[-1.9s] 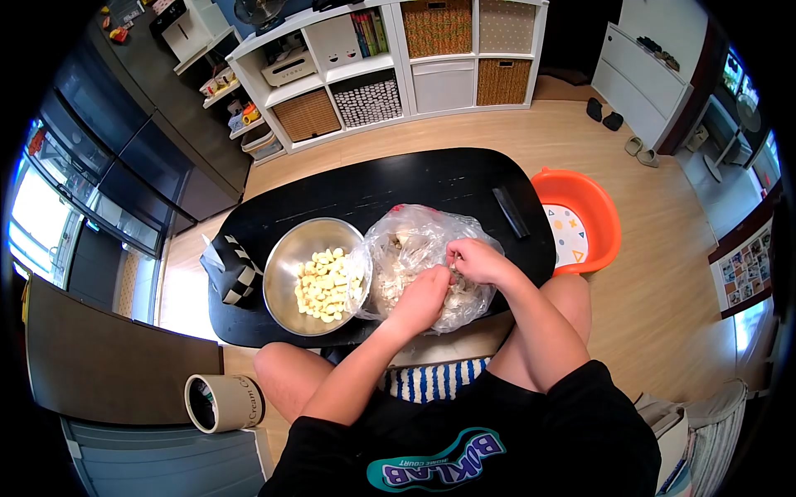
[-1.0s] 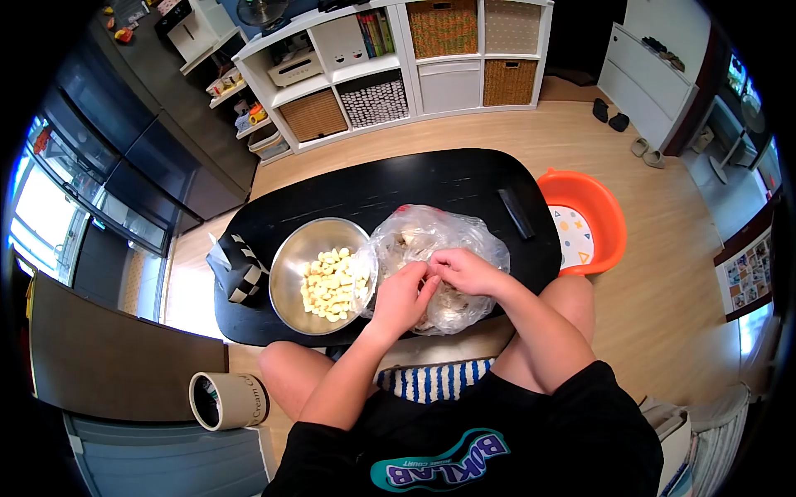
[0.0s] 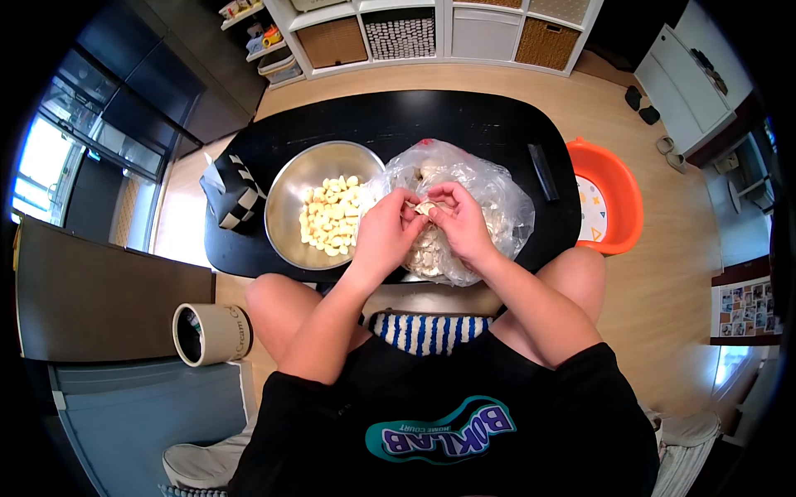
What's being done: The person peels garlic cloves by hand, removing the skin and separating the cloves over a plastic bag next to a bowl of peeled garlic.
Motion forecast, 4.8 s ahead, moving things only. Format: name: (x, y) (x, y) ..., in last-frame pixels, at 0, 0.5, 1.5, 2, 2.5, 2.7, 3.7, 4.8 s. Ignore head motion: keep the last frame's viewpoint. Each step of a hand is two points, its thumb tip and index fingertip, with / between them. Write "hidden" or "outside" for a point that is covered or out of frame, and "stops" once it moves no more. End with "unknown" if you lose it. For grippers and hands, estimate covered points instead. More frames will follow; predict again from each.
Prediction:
garlic clove: (424, 207) (423, 206) (412, 206) (412, 209) (411, 212) (410, 212) (412, 207) (386, 192)
left hand: (422, 218)/(416, 205) (425, 217)/(418, 199) (410, 215)/(412, 205) (404, 214)/(405, 201) (415, 221)/(410, 209) (413, 220)/(409, 209) (412, 213)/(407, 204) (390, 197)/(388, 190)
right hand: (430, 209)/(429, 191) (429, 209)/(428, 197) (433, 209)/(432, 204) (422, 220)/(420, 209) (417, 221)/(419, 220) (421, 218)/(419, 221) (428, 207)/(430, 209) (434, 217)/(420, 209)

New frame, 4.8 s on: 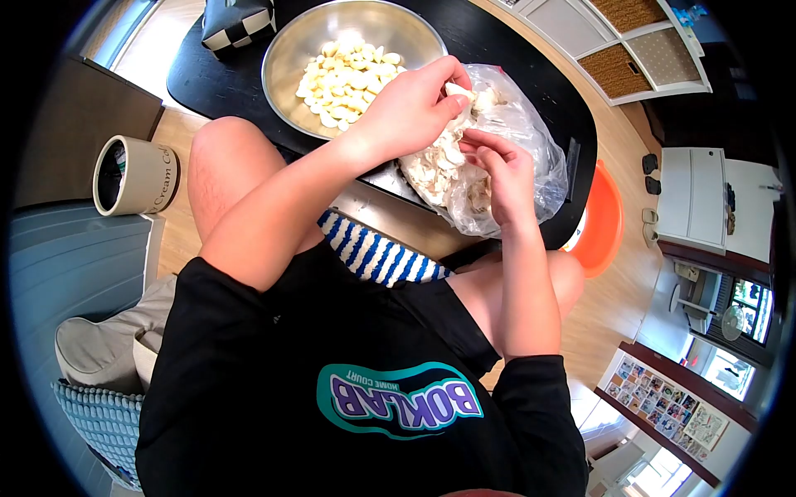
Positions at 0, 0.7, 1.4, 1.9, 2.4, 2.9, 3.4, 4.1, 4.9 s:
garlic clove: (458, 92) (471, 114) (475, 140) (472, 145) (473, 138) (472, 135) (474, 141) (472, 139) (480, 133)
left hand: (460, 101)/(459, 92) (472, 122)/(472, 110) (464, 149)/(472, 135) (464, 158)/(467, 141) (471, 146)/(470, 138) (476, 142)/(474, 133) (476, 128)/(476, 134) (475, 126)/(472, 134) (481, 135)/(492, 138)
right hand: (478, 148)/(466, 131) (497, 139)/(484, 133) (489, 151)/(479, 126) (466, 160)/(471, 135) (476, 151)/(483, 139) (483, 144)/(483, 141) (476, 153)/(472, 149) (475, 156)/(474, 158) (485, 148)/(483, 152)

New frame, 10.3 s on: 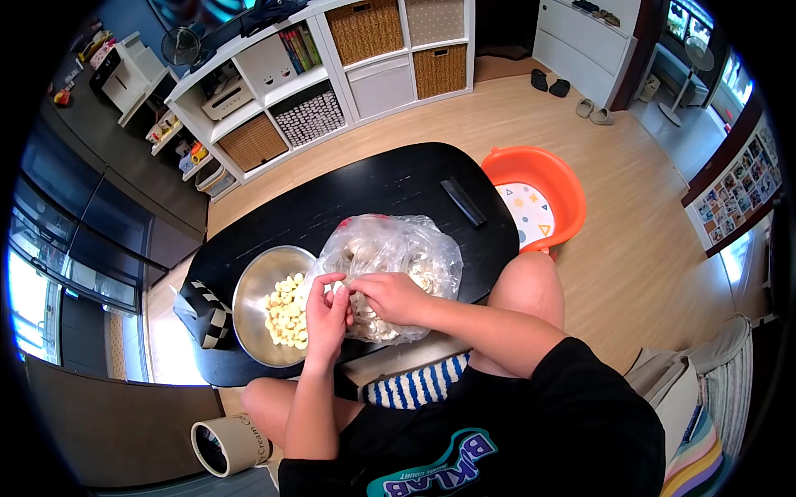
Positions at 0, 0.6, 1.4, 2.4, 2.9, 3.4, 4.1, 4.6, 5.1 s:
garlic clove: (340, 287) (351, 292) (354, 293) (358, 289) (354, 292) (354, 292) (351, 293) (342, 290) (353, 291)
left hand: (344, 284)/(344, 278) (345, 285)/(353, 295) (345, 287)/(357, 310) (355, 289)/(361, 308) (349, 289)/(357, 310) (349, 288)/(358, 312) (337, 285)/(352, 298) (332, 283)/(344, 289) (346, 288)/(357, 296)

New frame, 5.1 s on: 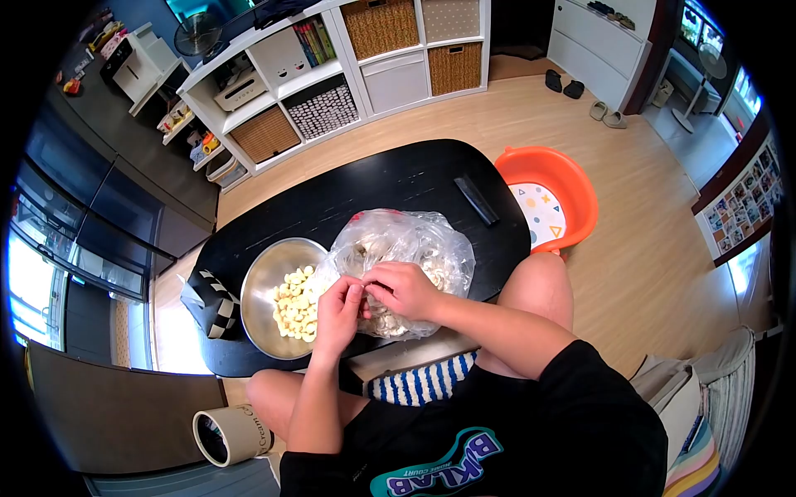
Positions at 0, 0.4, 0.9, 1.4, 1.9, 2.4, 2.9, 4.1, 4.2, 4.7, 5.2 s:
garlic clove: (363, 286) (363, 286) (362, 289) (365, 287) (362, 284) (363, 285) (364, 284) (363, 281) (354, 278) (343, 281) (333, 276)
left hand: (357, 282)/(367, 290) (364, 286)/(371, 292) (362, 290)/(369, 293) (365, 290)/(370, 292) (363, 290)/(362, 283) (364, 288)/(364, 284) (364, 288)/(365, 283) (363, 287)/(360, 278) (355, 284)/(351, 275) (341, 282)/(342, 274) (330, 278)/(332, 272)

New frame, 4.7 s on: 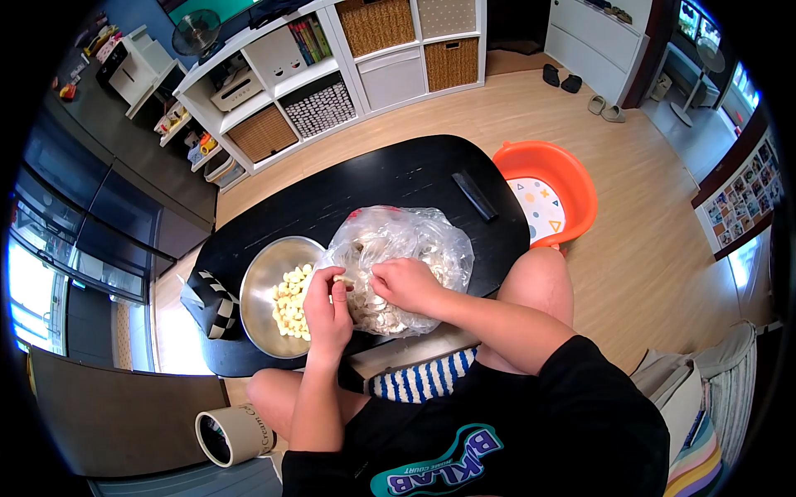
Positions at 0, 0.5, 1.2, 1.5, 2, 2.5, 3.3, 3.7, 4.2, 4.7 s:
garlic clove: (341, 278) (331, 274) (330, 277) (334, 278) (352, 278) stops
left hand: (339, 280)/(340, 272) (328, 276)/(329, 270) (327, 277)/(328, 271) (332, 280)/(333, 273) (346, 280)/(350, 271) (359, 282)/(362, 270) (362, 288)/(359, 281) (357, 288)/(354, 283) stops
right hand: (377, 281)/(382, 282) (378, 282)/(375, 275) (280, 466)/outside (328, 423)/(268, 463) (370, 261)/(358, 254) (377, 292)/(365, 275) (364, 284)/(359, 280) (362, 282)/(359, 276) (368, 283)/(367, 278) (367, 282)/(367, 276)

